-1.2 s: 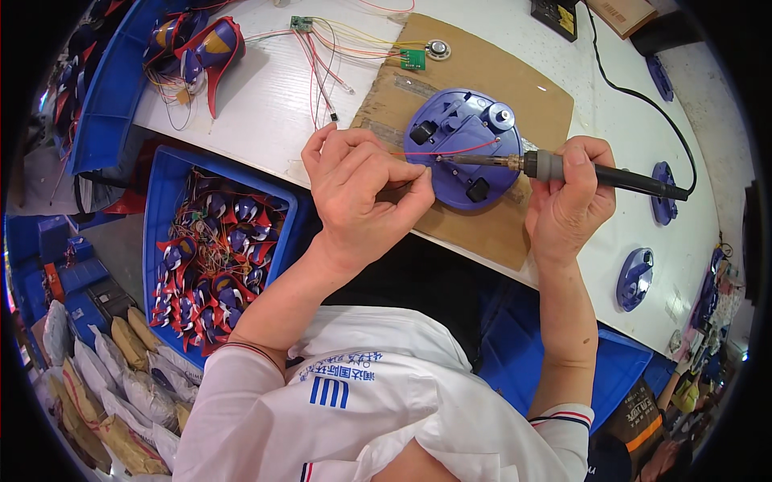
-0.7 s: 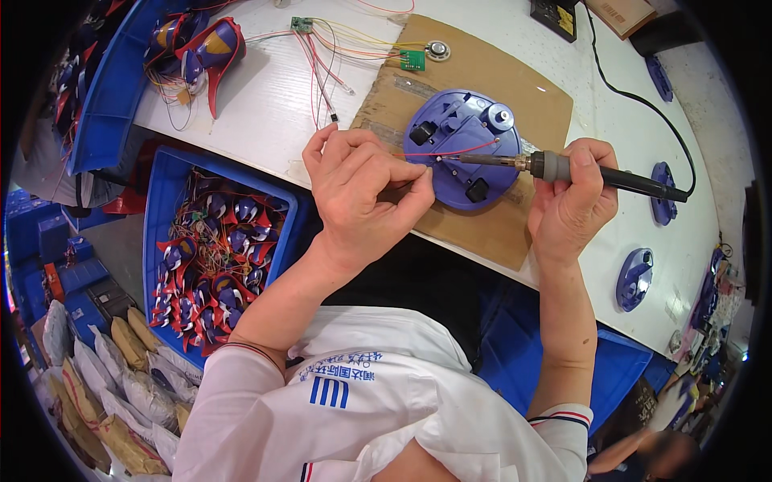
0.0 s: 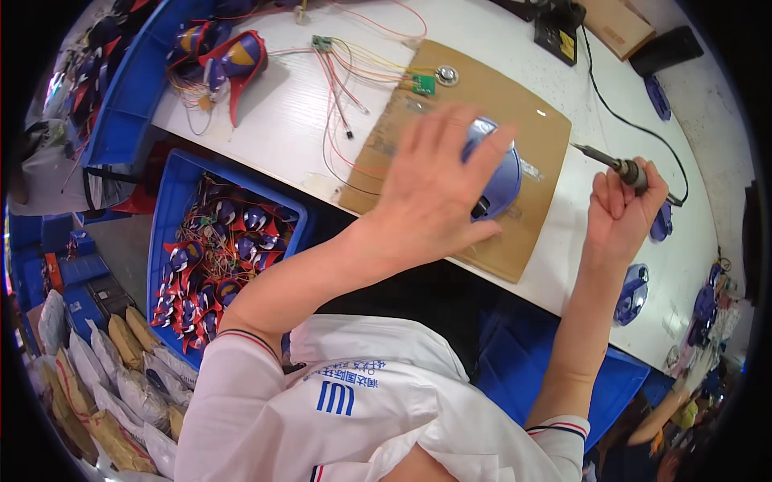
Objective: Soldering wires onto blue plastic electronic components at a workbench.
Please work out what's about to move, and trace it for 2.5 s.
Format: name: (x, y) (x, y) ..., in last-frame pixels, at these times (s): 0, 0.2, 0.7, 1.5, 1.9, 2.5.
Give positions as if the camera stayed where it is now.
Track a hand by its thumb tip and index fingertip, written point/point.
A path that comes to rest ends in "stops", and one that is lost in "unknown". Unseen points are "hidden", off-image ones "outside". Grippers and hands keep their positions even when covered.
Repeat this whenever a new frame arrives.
soldering iron: (627, 171) (623, 176) (618, 174) (637, 155) (679, 111) (665, 171)
blue oval plastic base: (489, 169) (487, 138) (374, 71) hidden hidden hidden
blue oval plastic base: (631, 294) (631, 294) (631, 294) (631, 294) (631, 294) (509, 118)
red and purple toy shell: (238, 64) (238, 64) (234, 49) (255, 19) (302, 8) (302, 8)
wired circuit boards with speaker: (423, 83) (423, 83) (423, 83) (301, 51) (345, 45) (345, 45)
left hand: (490, 198)/(500, 146) (485, 157)/(486, 103) (277, 53)/(244, 26) (280, 30)/outside (580, 225)/(617, 193) (508, 184)/(520, 104)
right hand: (644, 163)/(635, 165) (644, 169)/(635, 170) (636, 167)/(629, 172) (649, 145)/(644, 150) (683, 135)/(674, 141) (674, 164)/(666, 171)

